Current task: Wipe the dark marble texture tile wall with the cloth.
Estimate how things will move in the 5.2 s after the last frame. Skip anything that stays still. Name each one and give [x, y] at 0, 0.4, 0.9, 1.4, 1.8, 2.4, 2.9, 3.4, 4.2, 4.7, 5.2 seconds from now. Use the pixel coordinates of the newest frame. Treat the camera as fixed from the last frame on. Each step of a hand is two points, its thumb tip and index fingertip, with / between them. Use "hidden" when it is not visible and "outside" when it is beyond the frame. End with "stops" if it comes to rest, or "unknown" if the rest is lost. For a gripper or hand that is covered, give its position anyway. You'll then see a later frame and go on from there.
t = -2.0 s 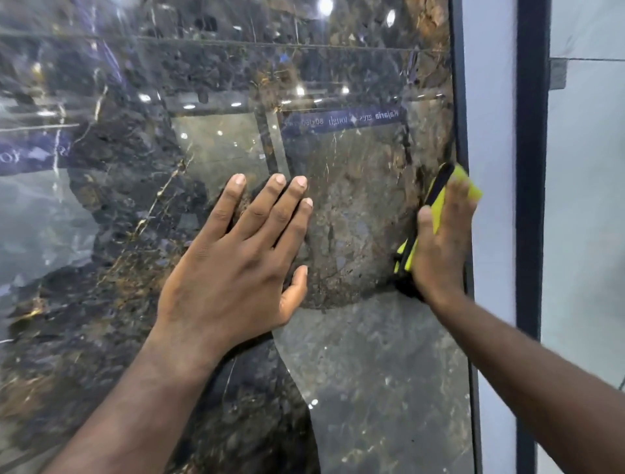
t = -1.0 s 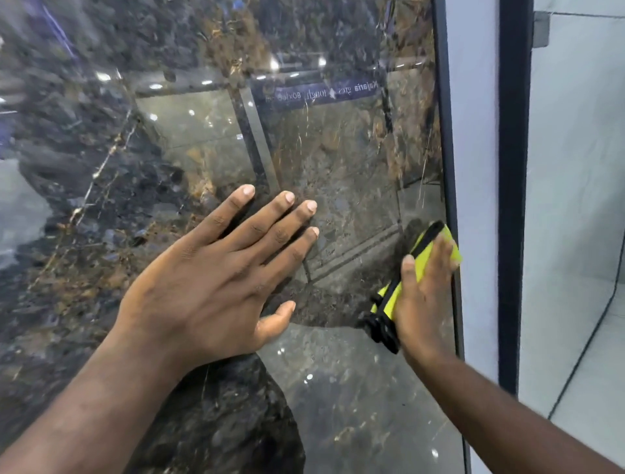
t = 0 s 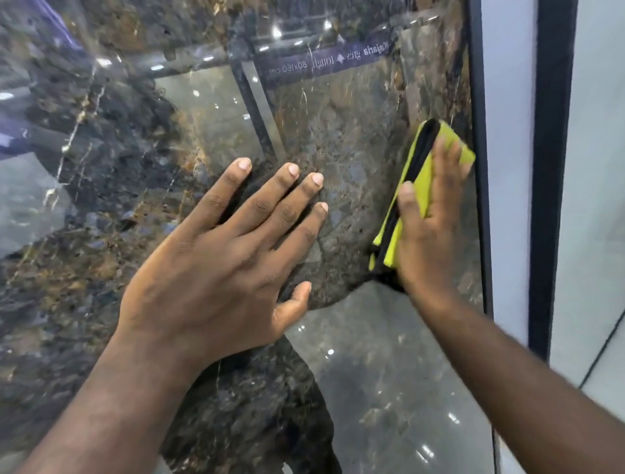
yellow cloth with black trim: [420, 195] [403, 210] [410, 210] [404, 230] [362, 256] [330, 252] [323, 324] [309, 362] [254, 280] [250, 362] [272, 365]
left hand: [297, 266]/[305, 190] [295, 264]/[302, 190] [299, 265]/[304, 190] [298, 262]/[297, 184] [253, 302]/[245, 209] [147, 351]/[135, 245] [139, 356]/[123, 247] [136, 348]/[125, 253] [121, 337]/[111, 260] stops
right hand: [405, 186]/[442, 141] [379, 207]/[407, 156] [392, 206]/[425, 153] [388, 235]/[422, 170] [339, 263]/[360, 196] [306, 262]/[341, 192] [291, 325]/[325, 262] [287, 364]/[312, 299] [238, 292]/[238, 211] [250, 374]/[256, 303] [259, 378]/[278, 317]

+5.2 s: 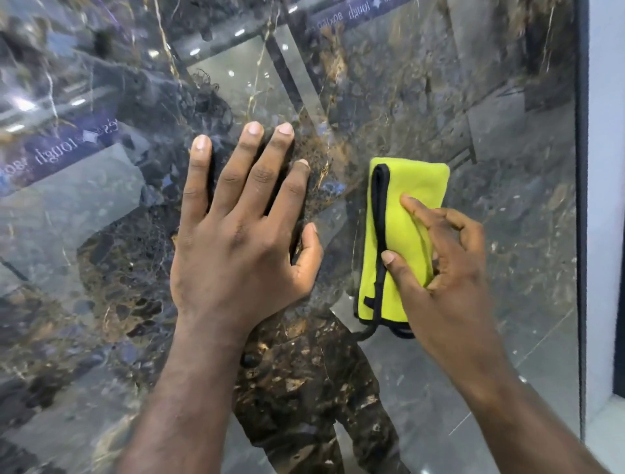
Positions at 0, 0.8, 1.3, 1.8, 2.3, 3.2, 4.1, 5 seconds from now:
yellow cloth with black trim: [402, 242] [231, 281] [211, 294] [245, 297] [229, 288] outside outside outside
left hand: [296, 214]/[283, 158] [114, 306]/[69, 228] [84, 349]/[34, 275] [79, 344]/[42, 278] [73, 342]/[54, 297] outside outside outside
right hand: [389, 257]/[407, 200] [228, 290]/[195, 205] [219, 295]/[191, 211] [249, 310]/[231, 233] [230, 308]/[221, 236] outside outside outside

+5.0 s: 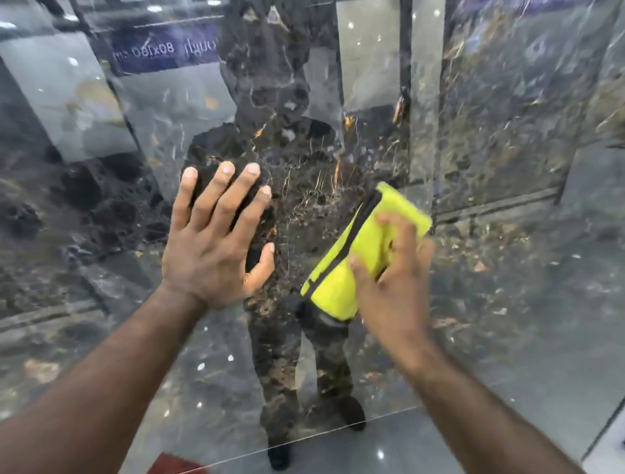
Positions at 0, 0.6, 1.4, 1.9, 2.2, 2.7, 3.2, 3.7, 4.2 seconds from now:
yellow cloth with black trim: [365, 254] [381, 184] [240, 207] [287, 234] [275, 302] [231, 302] [138, 246] [122, 215] [172, 255]
left hand: [264, 234]/[249, 181] [190, 234]/[174, 180] [162, 248]/[143, 197] [172, 249]/[151, 201] [173, 249]/[151, 199] [151, 257]/[141, 205] [42, 287]/[20, 236] [39, 291]/[27, 241] [44, 289]/[31, 242]
right hand: [353, 259]/[376, 217] [382, 202]/[395, 141] [238, 214]/[240, 155] [287, 247]/[314, 199] [267, 310]/[297, 265] [234, 298]/[261, 255] [140, 259]/[133, 201] [131, 230]/[124, 169] [172, 261]/[186, 214]

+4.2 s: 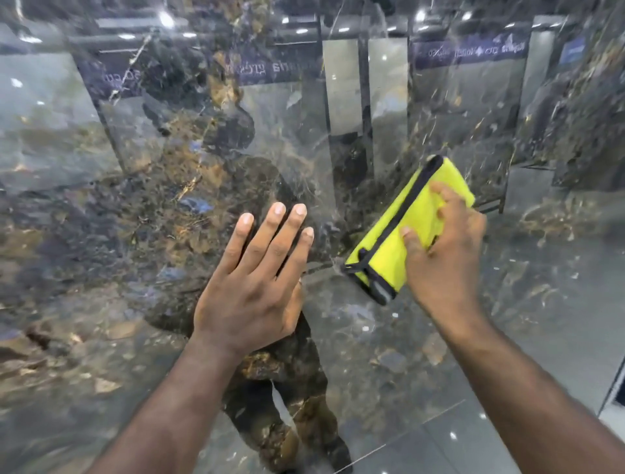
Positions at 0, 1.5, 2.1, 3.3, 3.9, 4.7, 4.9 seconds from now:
yellow cloth with black trim: [410, 228] [376, 240] [267, 307] outside [27, 432] outside outside
left hand: [289, 270]/[296, 221] [220, 315]/[221, 262] [61, 385]/[48, 321] outside outside outside outside
right hand: [409, 233]/[436, 188] [380, 260]/[403, 210] [241, 322]/[253, 261] outside outside/[12, 405] outside outside

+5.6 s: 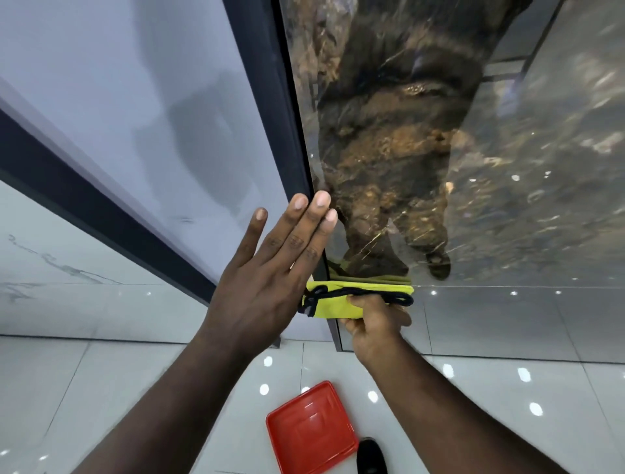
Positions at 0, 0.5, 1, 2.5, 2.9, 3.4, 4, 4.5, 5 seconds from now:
yellow cloth with black trim: [356, 298] [407, 267] [481, 240] outside hidden hidden hidden hidden outside
left hand: [270, 256]/[319, 206] [296, 223]/[357, 164] [357, 212]/[418, 148] [421, 46]/outside unknown
right hand: [345, 301]/[377, 297] [402, 271]/[447, 274] [475, 251]/[540, 249] outside unknown

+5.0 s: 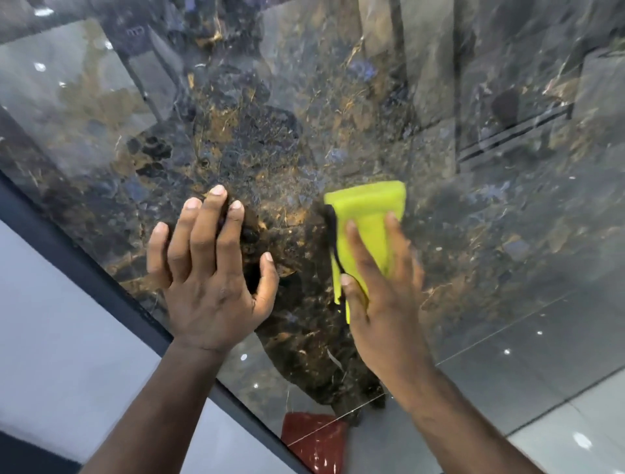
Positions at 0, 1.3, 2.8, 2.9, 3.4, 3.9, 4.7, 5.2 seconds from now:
yellow cloth with black trim: [365, 244] [454, 170] [434, 287] [414, 274] [410, 252] [404, 259] [428, 340] [452, 370]
left hand: [258, 249]/[225, 204] [344, 207]/[353, 144] [345, 218]/[355, 157] [344, 218]/[352, 158] [345, 220]/[354, 158] [357, 240]/[385, 188] [388, 294]/[410, 255] [388, 293]/[409, 254]
right hand: [343, 277]/[350, 223] [438, 192]/[477, 143] [424, 287]/[466, 252] [407, 275]/[448, 234] [405, 260]/[449, 223] [413, 267]/[451, 241] [430, 351]/[463, 334] [451, 363]/[478, 353]

